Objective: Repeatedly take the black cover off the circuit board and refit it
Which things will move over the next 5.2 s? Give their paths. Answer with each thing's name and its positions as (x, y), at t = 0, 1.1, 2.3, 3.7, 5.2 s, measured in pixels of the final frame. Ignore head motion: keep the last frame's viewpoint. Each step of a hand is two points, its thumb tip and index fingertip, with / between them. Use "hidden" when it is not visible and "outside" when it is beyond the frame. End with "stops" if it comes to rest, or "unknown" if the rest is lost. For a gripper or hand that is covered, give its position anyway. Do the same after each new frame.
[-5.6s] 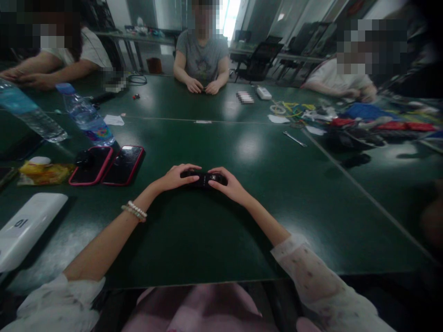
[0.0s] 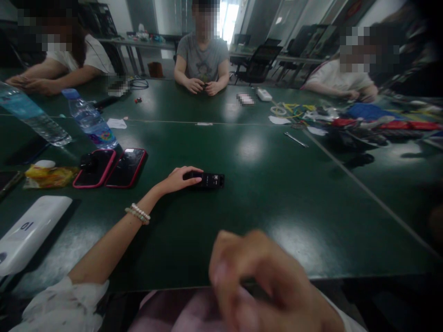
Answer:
black cover: (204, 180) (205, 180) (208, 177) (222, 164) (232, 165)

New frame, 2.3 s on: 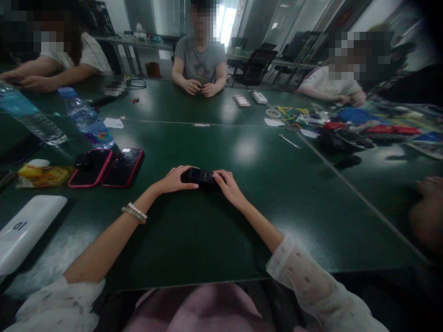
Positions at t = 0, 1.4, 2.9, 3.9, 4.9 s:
black cover: (205, 177) (218, 164) (228, 166) (209, 171) (203, 182)
left hand: (198, 187)/(198, 170) (196, 187)/(197, 170) (195, 186)/(198, 169) (195, 186)/(195, 169) (196, 177)/(200, 168)
right hand: (214, 174)/(210, 175) (220, 172)/(226, 159) (228, 171)/(234, 161) (212, 181)/(215, 165) (210, 182)/(211, 172)

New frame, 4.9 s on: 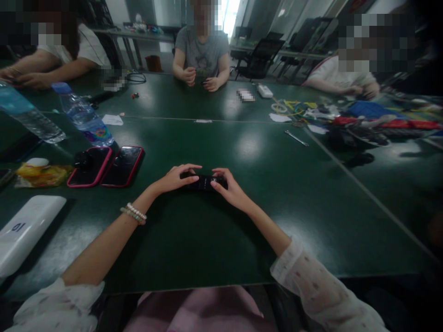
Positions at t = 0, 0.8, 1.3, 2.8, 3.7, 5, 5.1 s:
black cover: (204, 183) (205, 182) (206, 180) (232, 164) (206, 175) (204, 180) (203, 180)
left hand: (197, 177)/(201, 168) (198, 180)/(202, 170) (198, 189)/(202, 166) (197, 184)/(201, 166) (198, 187)/(198, 164) (198, 180)/(201, 168) (198, 181)/(201, 167)
right hand: (212, 183)/(212, 171) (211, 184)/(211, 175) (212, 180)/(211, 174) (228, 171)/(241, 157) (211, 186)/(213, 169) (211, 184)/(212, 174) (211, 183)/(212, 173)

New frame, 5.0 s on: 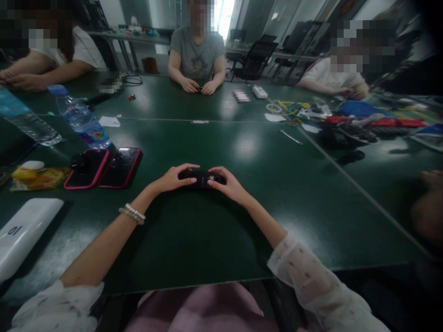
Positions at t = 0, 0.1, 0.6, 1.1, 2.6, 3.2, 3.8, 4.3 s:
black cover: (201, 179) (201, 179) (204, 175) (203, 173) (218, 162) (203, 175) (201, 179) (201, 180)
right hand: (209, 182)/(209, 173) (209, 182)/(209, 172) (210, 176)/(209, 170) (207, 181)/(211, 165) (220, 172)/(225, 157) (210, 184)/(206, 168) (206, 185)/(207, 169) (208, 183)/(207, 172)

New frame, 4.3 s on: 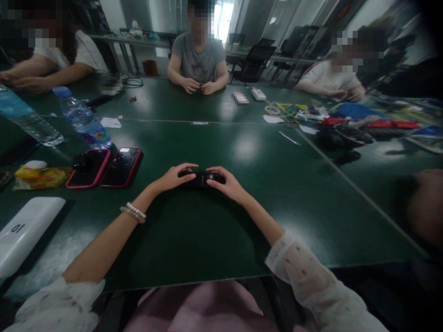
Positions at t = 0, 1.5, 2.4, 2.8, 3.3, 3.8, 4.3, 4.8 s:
black cover: (201, 179) (224, 157) (228, 161) (207, 168) (202, 173) (200, 177) stops
right hand: (208, 182)/(207, 171) (223, 166)/(233, 155) (230, 167)/(234, 155) (212, 176)/(215, 162) (209, 184)/(208, 167) stops

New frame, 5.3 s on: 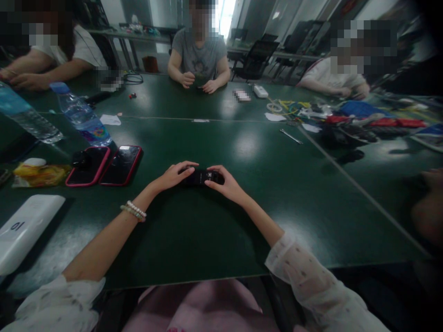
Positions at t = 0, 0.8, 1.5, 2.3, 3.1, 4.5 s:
black cover: (201, 176) (202, 171) (231, 156) (224, 158) (202, 175) (202, 175)
left hand: (194, 169)/(199, 166) (197, 182)/(196, 159) (194, 181)/(196, 162) (194, 181)/(196, 163) (193, 169)/(196, 162) (194, 171)/(198, 162)
right hand: (206, 183)/(208, 171) (208, 181)/(210, 163) (231, 164)/(241, 155) (225, 166)/(230, 154) (210, 185)/(206, 169) (207, 179)/(209, 171)

